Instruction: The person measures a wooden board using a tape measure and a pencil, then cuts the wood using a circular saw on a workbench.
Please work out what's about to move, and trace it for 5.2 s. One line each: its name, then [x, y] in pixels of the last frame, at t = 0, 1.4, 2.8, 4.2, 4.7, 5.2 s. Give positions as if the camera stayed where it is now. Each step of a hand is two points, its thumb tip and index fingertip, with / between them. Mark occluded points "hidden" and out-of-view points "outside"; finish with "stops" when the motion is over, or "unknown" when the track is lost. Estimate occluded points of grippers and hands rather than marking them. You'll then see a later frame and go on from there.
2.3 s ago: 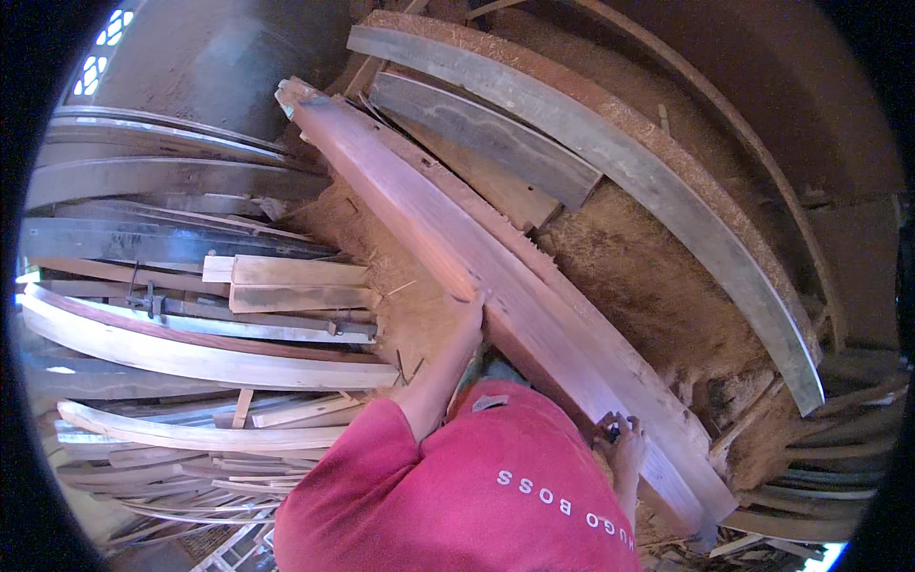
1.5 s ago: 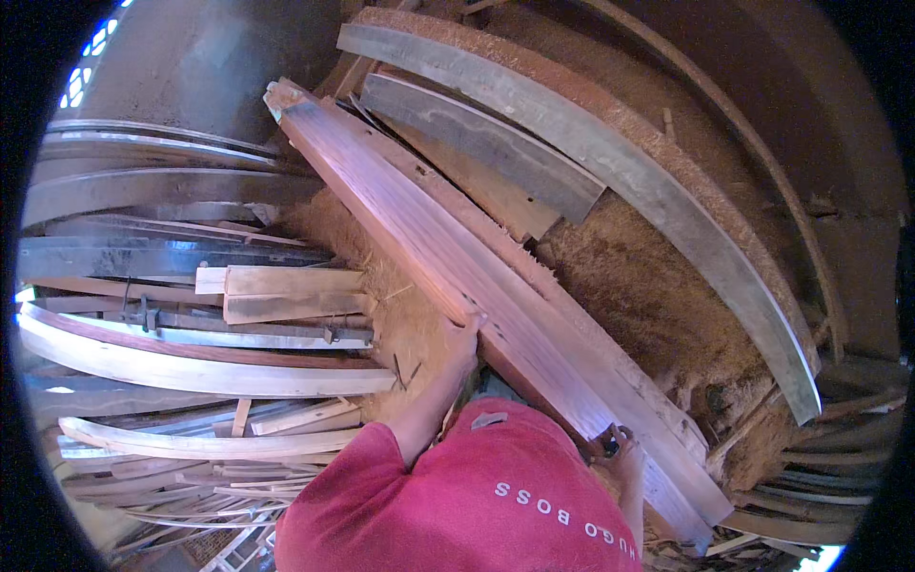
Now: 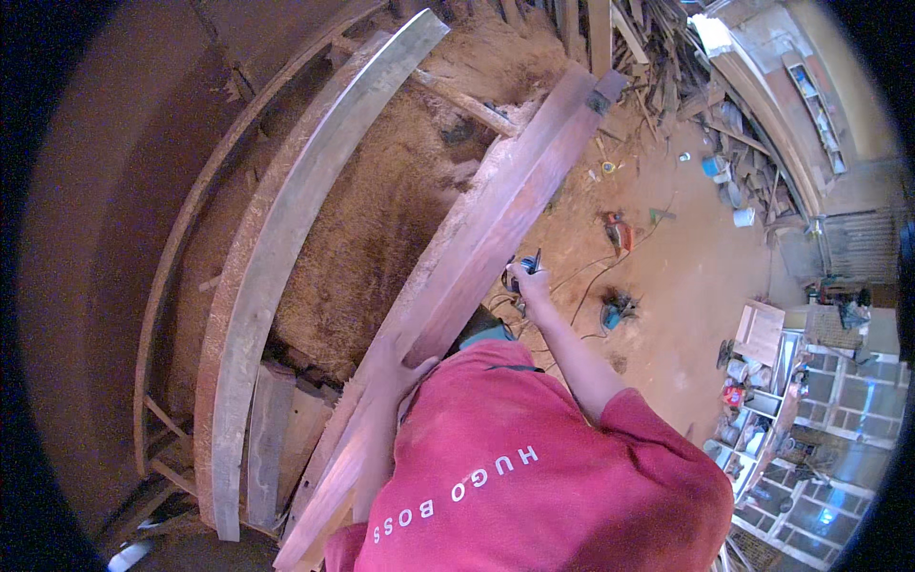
reddish-brown wooden plank: [450, 293] [421, 364] [409, 358] [214, 420] stops
black tape measure with yellow blade: [520, 272] [470, 294] [419, 263] [417, 348] [393, 402] [459, 436]
black pencil: [536, 262] [464, 285] [418, 274] [405, 343] [381, 407] [453, 442]
left hand: [428, 361]/[398, 333] [417, 378]/[392, 345] [332, 461]/[308, 436] [388, 408]/[398, 410] [489, 503]/[488, 494] [529, 550]/[534, 552]
right hand: [507, 264]/[517, 265] [463, 307]/[475, 302] [436, 271]/[406, 255] [423, 358]/[410, 346] [413, 407]/[404, 397] [471, 436]/[459, 429]

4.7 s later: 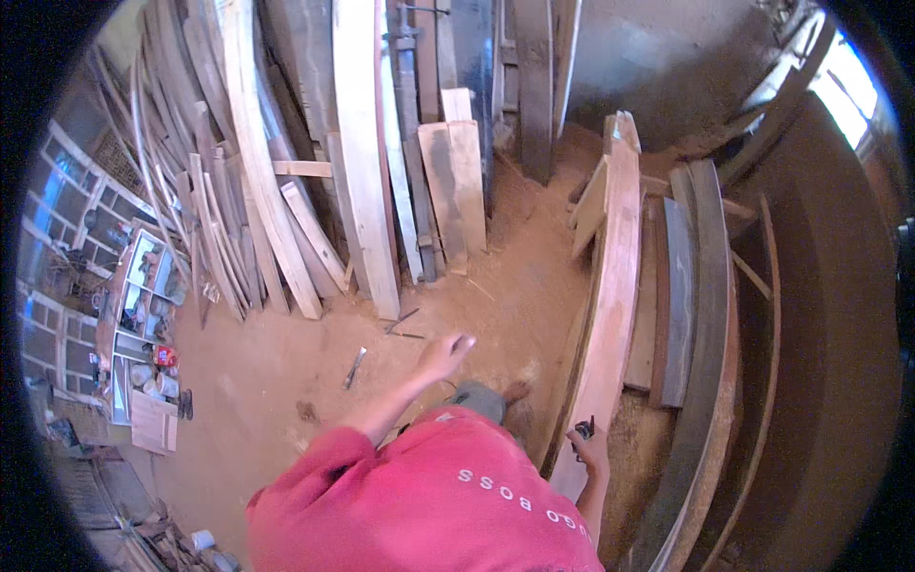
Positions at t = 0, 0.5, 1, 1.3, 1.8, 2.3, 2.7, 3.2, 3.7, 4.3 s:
pale wooden plank: [360, 136] [360, 136] [326, 55] [333, 53] [316, 51] [282, 41] outside [455, 11] [742, 335] outside
black tape measure with yellow blade: [582, 432] [500, 396] [497, 355] [494, 327] [489, 276] [350, 91] [336, 99] [375, 204] [523, 463] outside
black pencil: [592, 425] [504, 388] [508, 346] [510, 318] [513, 265] hidden hidden hidden hidden hidden
left hand: [464, 343]/[460, 345] [388, 261]/[377, 253] [353, 94]/[318, 80] [355, 87]/[317, 76] [342, 106]/[294, 93] [327, 166]/[268, 148] [357, 223]/[289, 191] [342, 299]/[345, 257] [385, 332]/[407, 309] [444, 412]/[459, 398]
right hand: [564, 433]/[571, 436] [490, 402]/[498, 400] [498, 382]/[509, 390] [486, 381]/[500, 390] [495, 261]/[498, 258] [320, 99]/[358, 61] [275, 117]/[353, 57] [296, 215]/[363, 160] [453, 434]/[541, 406] outside

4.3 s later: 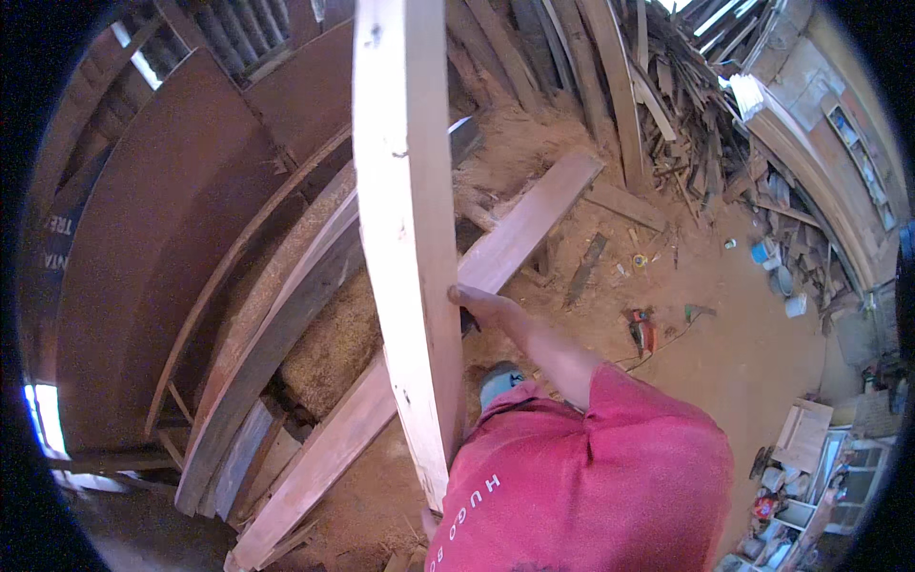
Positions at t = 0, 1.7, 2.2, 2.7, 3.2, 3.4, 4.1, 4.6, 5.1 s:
pale wooden plank: [412, 257] [421, 363] [380, 391] [358, 420] [366, 397] [515, 238] stops
black tape measure with yellow blade: [466, 320] [502, 325] [468, 323] [570, 338] [546, 350] [530, 346] [550, 283] [561, 229] [532, 202]
black pencil: hidden hidden hidden hidden hidden [539, 319] [578, 265] [647, 157] [544, 130]
left hand: [449, 506]/[433, 506] [395, 413]/[376, 387] [390, 387]/[372, 357] [358, 434]/[339, 405] [348, 436]/[323, 414] [406, 397]/[399, 390] [560, 282]/[558, 274] [562, 216]/[559, 225] [519, 188]/[523, 192]
right hand: [448, 297]/[431, 302] [482, 290]/[500, 309] [461, 293]/[459, 304] [563, 313]/[561, 326] [536, 326]/[537, 336] [519, 326]/[523, 338] [562, 270]/[563, 278] [630, 146]/[627, 160] [543, 129]/[548, 142]

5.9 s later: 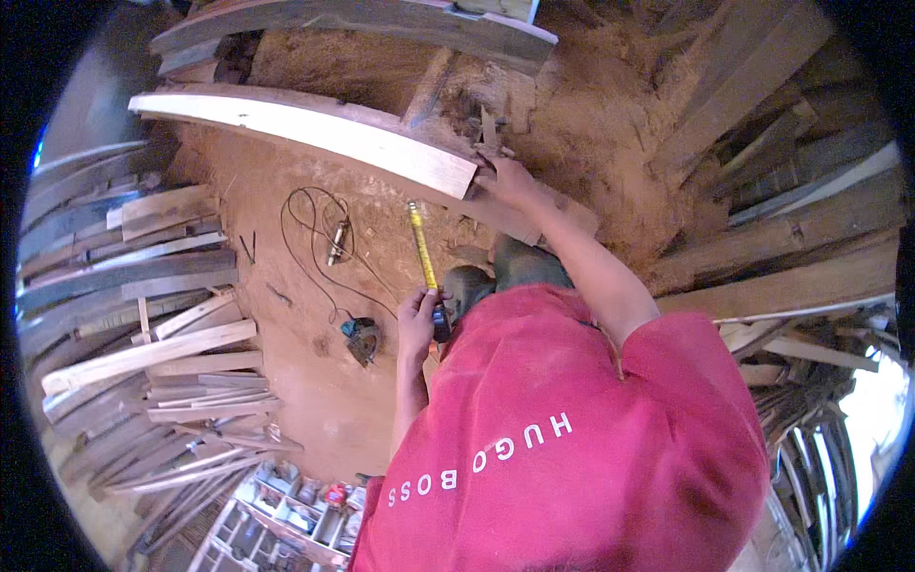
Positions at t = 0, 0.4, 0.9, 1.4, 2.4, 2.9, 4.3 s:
black tape measure with yellow blade: [439, 320] [455, 261] [441, 278] [441, 278] [452, 278] stops
black pencil: [483, 159] [517, 167] [619, 233] [602, 163] [507, 124] hidden hidden
left hand: [432, 288]/[441, 289] [458, 233]/[454, 235] [443, 242]/[440, 246] stops
right hand: [476, 176]/[480, 158] [511, 191]/[509, 180] [606, 239]/[604, 234] [585, 150]/[562, 154] [476, 156]/[472, 153] [473, 173]/[467, 166] [473, 179]/[468, 171]

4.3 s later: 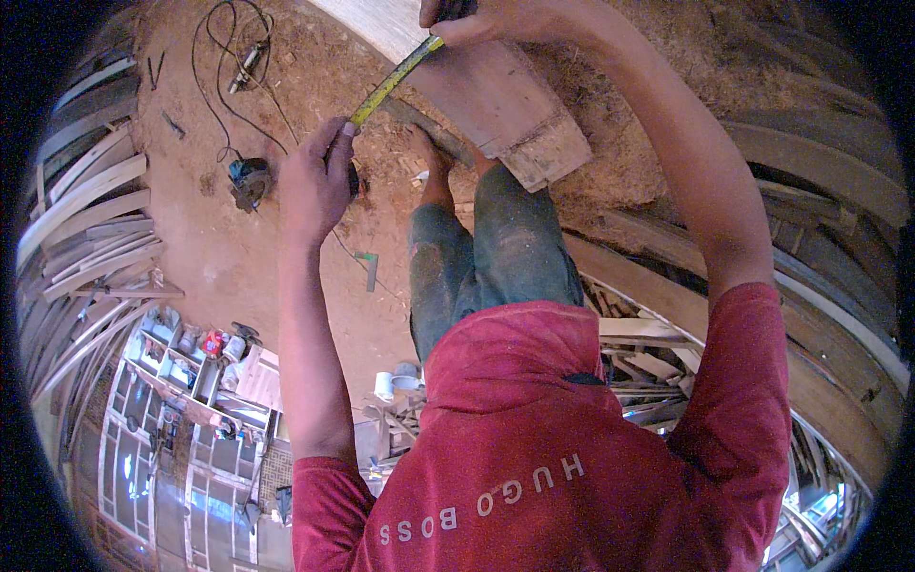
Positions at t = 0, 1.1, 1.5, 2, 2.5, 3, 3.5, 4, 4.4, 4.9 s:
black tape measure with yellow blade: [349, 179] [347, 183] [349, 182] [349, 184] [351, 184] [348, 184] [349, 183] [348, 185] [344, 186] [334, 190]
black pencil: hidden hidden hidden hidden hidden hidden outside [465, 1] [458, 4] hidden
right hand: [440, 32]/[436, 16] [437, 32]/[439, 15] [438, 29]/[440, 15] [438, 31]/[441, 12] [437, 33]/[441, 16] [444, 1]/outside outside [444, 30]/[444, 13] [436, 30]/[442, 10] [437, 19]/[445, 6]

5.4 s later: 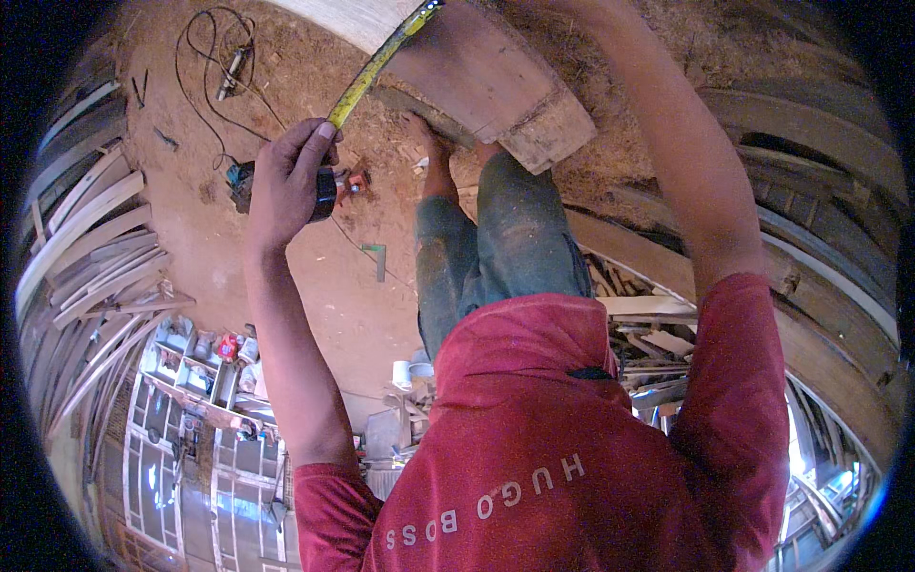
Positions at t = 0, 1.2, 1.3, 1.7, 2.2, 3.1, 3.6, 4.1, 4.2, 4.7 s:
black tape measure with yellow blade: [322, 192] [330, 191] [330, 189] [337, 209] [378, 300] [441, 318] [475, 294] [421, 358] [420, 371] [412, 435]
black pencil: hidden [675, 99] [674, 102] [687, 101] outside hidden hidden [315, 350] [329, 376] [411, 442]
left hand: [326, 127]/[333, 143] [336, 127]/[341, 142] [334, 127]/[340, 142] [351, 147]/[360, 152] [368, 270]/[373, 272] [413, 323]/[422, 315] [450, 305]/[458, 296] [414, 367]/[414, 360] [419, 376]/[421, 371] [414, 439]/[410, 435]
right hand: outside [640, 64]/[628, 79] [640, 67]/[628, 83] [652, 71]/[636, 82] [490, 1]/outside [248, 242]/[266, 223] [288, 278]/[289, 266] [310, 350]/[313, 346] [331, 370]/[333, 369] [404, 440]/[405, 441]

